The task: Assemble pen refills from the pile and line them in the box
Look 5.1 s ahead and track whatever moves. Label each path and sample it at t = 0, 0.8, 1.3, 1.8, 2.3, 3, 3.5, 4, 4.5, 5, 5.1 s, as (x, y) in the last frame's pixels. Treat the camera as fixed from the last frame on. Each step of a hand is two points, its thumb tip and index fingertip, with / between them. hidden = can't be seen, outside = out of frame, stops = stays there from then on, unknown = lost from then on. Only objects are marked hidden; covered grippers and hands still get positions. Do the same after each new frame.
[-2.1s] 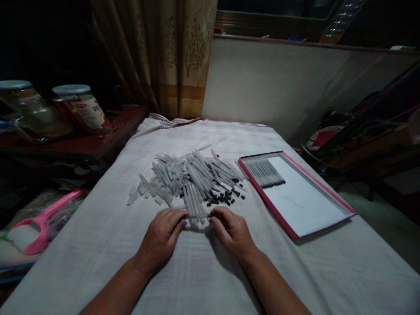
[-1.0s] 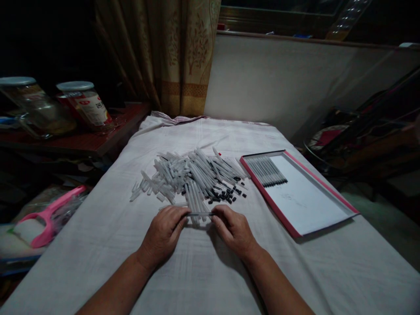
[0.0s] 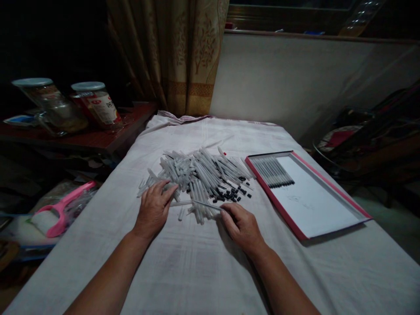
translucent pen with black end: (209, 206) (209, 206) (208, 212) (202, 216) (202, 219) (300, 163) (283, 168) (283, 169) (285, 169) (289, 170) (289, 170)
clear pen cap: hidden (183, 214) (186, 211) (188, 215) (186, 218) (292, 157) (279, 162) (278, 162) hidden hidden hidden
left hand: (169, 196)/(175, 187) (184, 216)/(181, 215) (183, 214)/(183, 213) (190, 218)/(191, 217) (189, 220)/(190, 220) (188, 205)/(186, 199) (188, 205)/(187, 202) (190, 205)/(189, 203) (189, 204)/(189, 207) stops
right hand: (223, 212)/(219, 211) (226, 212)/(220, 210) (226, 213)/(220, 212) (219, 220)/(213, 219) (215, 221)/(209, 222) (305, 168)/(304, 169) (287, 171)/(286, 168) (289, 169)/(285, 168) (270, 165)/(264, 162) (228, 180)/(228, 181) (227, 179)/(228, 181)

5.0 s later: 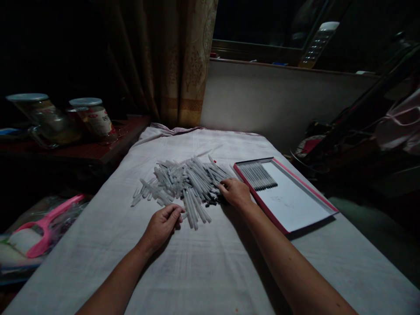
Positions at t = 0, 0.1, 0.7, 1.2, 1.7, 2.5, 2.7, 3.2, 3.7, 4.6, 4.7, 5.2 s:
translucent pen barrel: hidden hidden (176, 214) (191, 210) (187, 206) (186, 207) (189, 207) (191, 211) (192, 207) (198, 214) stops
thin black ink refill: hidden hidden hidden hidden hidden (219, 204) (223, 202) (217, 206) (202, 204) hidden hidden hidden
left hand: (184, 209)/(184, 215) (184, 209)/(184, 215) (181, 214)/(184, 203) (185, 217)/(187, 211) (180, 212)/(183, 206) (177, 211)/(181, 207) (177, 211)/(181, 207) (181, 216)/(186, 210) (181, 215)/(184, 209) (186, 219)/(190, 213) stops
right hand: (219, 185)/(220, 187) (218, 185)/(220, 187) (219, 208)/(217, 211) (217, 192)/(214, 194) (216, 184)/(216, 185) (238, 199)/(236, 200) (241, 198)/(239, 200) (233, 202)/(231, 202) (210, 208)/(205, 205) (211, 217)/(205, 214) (211, 217)/(205, 217) (212, 216)/(207, 213)

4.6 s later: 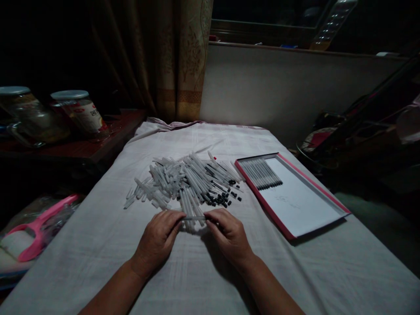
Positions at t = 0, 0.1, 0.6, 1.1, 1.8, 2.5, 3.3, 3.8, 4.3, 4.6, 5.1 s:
translucent pen barrel: (194, 218) (193, 218) (195, 218) (195, 219) (196, 221) (196, 222) (196, 221) (196, 220) (197, 220) (199, 220) (203, 222)
left hand: (181, 223)/(186, 216) (182, 225)/(187, 218) (182, 224)/(186, 218) (182, 226)/(186, 219) (183, 227)/(188, 221) (183, 227)/(188, 221) (182, 226)/(187, 221) (182, 226)/(187, 221) (184, 228)/(189, 221) (185, 229)/(191, 221) (173, 223)/(177, 217)
right hand: (209, 221)/(201, 218) (208, 222)/(202, 221) (210, 219)/(204, 216) (210, 221)/(203, 217) (212, 221)/(208, 226) (212, 222)/(210, 228) (212, 223)/(209, 221) (212, 224)/(208, 222) (212, 220)/(210, 227) (212, 218)/(210, 223) (218, 226)/(213, 228)

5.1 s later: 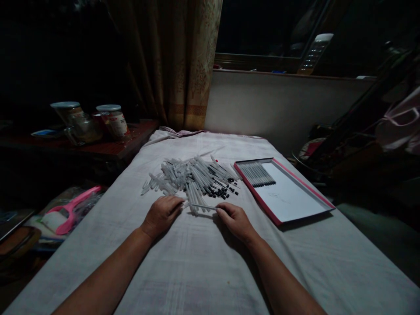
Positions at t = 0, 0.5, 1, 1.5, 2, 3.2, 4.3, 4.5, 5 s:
translucent pen barrel: (205, 207) (209, 207) (206, 209) (203, 212) (202, 216) (274, 169) (269, 172) stops
clear pen cap: hidden hidden (186, 208) (187, 211) (189, 215) (269, 165) (265, 166) hidden hidden
left hand: (181, 205)/(184, 202) (165, 193)/(167, 191) (186, 211)/(187, 206) (187, 214)/(189, 210) (191, 220)/(192, 218) (174, 195)/(175, 191) (175, 197)/(176, 193) stops
right hand: (217, 209)/(213, 213) (220, 210)/(216, 210) (219, 210)/(215, 210) (218, 212)/(215, 211) (215, 217)/(217, 217) (279, 173)/(278, 174) (272, 172)/(270, 170) (263, 164)/(260, 162) (235, 176)/(234, 176)

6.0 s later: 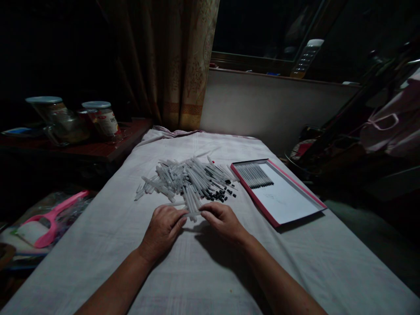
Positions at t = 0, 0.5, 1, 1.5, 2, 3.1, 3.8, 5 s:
translucent pen barrel: (190, 214) (182, 206) (184, 207) (183, 207) (184, 208) (191, 210) (188, 211) (197, 217)
thin black ink refill: hidden hidden hidden (223, 198) (225, 198) (202, 209) hidden hidden
small black pen end plug: hidden hidden hidden hidden hidden hidden (225, 202) (207, 216)
left hand: (187, 220)/(190, 213) (181, 215)/(184, 207) (181, 214)/(185, 207) (179, 212)/(183, 206) (179, 212)/(183, 206) (184, 216)/(189, 210) (183, 216)/(187, 210) (189, 224)/(194, 216)
right hand: (203, 211)/(198, 211) (228, 192)/(228, 193) (232, 193)/(233, 194) (241, 193)/(238, 193) (238, 196)/(239, 195) (210, 212)/(204, 211) (225, 203)/(225, 202) (209, 220)/(204, 217)

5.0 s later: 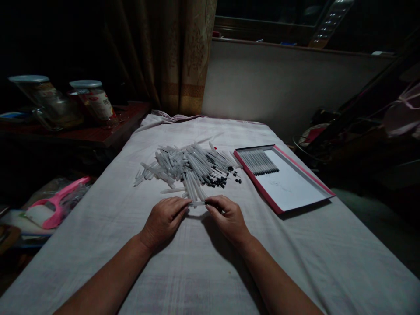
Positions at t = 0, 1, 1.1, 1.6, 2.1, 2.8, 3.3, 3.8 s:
right hand: (208, 206)/(203, 204) (209, 207)/(207, 207) (209, 207)/(206, 206) (209, 207)/(207, 207) (209, 208)/(206, 207) (208, 206)/(207, 215) (209, 205)/(209, 216) (212, 205)/(209, 205)

